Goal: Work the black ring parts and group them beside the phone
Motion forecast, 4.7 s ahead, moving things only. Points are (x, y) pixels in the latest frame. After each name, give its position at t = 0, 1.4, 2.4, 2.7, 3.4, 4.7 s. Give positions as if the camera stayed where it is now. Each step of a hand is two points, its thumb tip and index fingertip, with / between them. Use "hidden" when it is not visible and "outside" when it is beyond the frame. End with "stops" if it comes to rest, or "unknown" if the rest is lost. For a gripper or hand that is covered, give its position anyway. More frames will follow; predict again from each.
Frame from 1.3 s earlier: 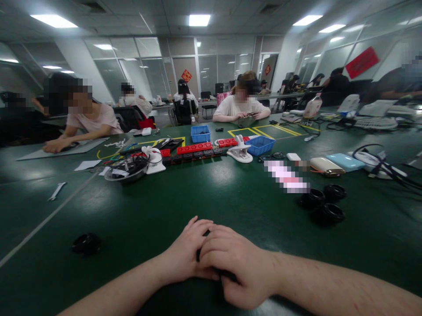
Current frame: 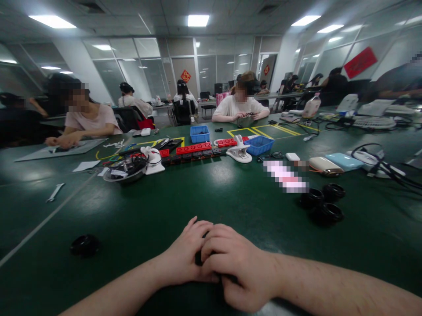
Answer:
black threaded ring fitting: (200, 258) (205, 251) (200, 256) (204, 252) (204, 251) (203, 229)
black hexagonal ring nut: hidden (216, 250) (216, 252) (215, 252) (216, 251) (221, 219)
left hand: (218, 282)/(226, 239) (221, 273)/(221, 238) (219, 273)/(223, 236) (219, 270)/(222, 237) (217, 268)/(222, 236) (205, 236)/(206, 223)
right hand: (225, 283)/(209, 285) (204, 271)/(202, 245) (215, 277)/(201, 266) (206, 271)/(200, 245) (210, 269)/(201, 243) (214, 229)/(224, 223)

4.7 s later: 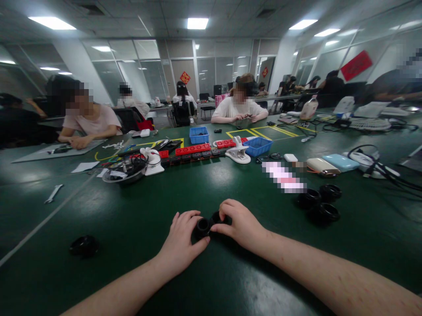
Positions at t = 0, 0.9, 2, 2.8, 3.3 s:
black threaded ring fitting: (202, 229) (203, 232) (210, 236) (207, 237) (212, 246)
left hand: (204, 236)/(205, 224) (206, 242)/(208, 226) (213, 253)/(201, 213) unknown
right hand: (213, 229)/(223, 223) (217, 232)/(209, 217) (210, 246)/(203, 227) (211, 244)/(200, 229) (216, 255)/(202, 240)

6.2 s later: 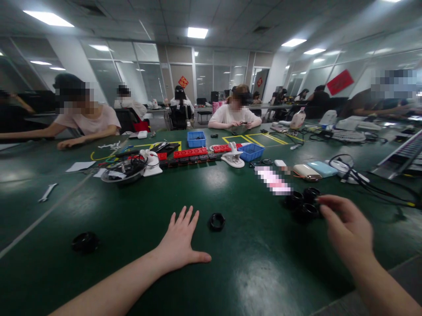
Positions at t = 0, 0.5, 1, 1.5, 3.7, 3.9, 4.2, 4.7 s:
black hexagonal ring nut: (217, 222) (217, 223) (219, 222) (223, 212) hidden (355, 210) (370, 199) (354, 201)

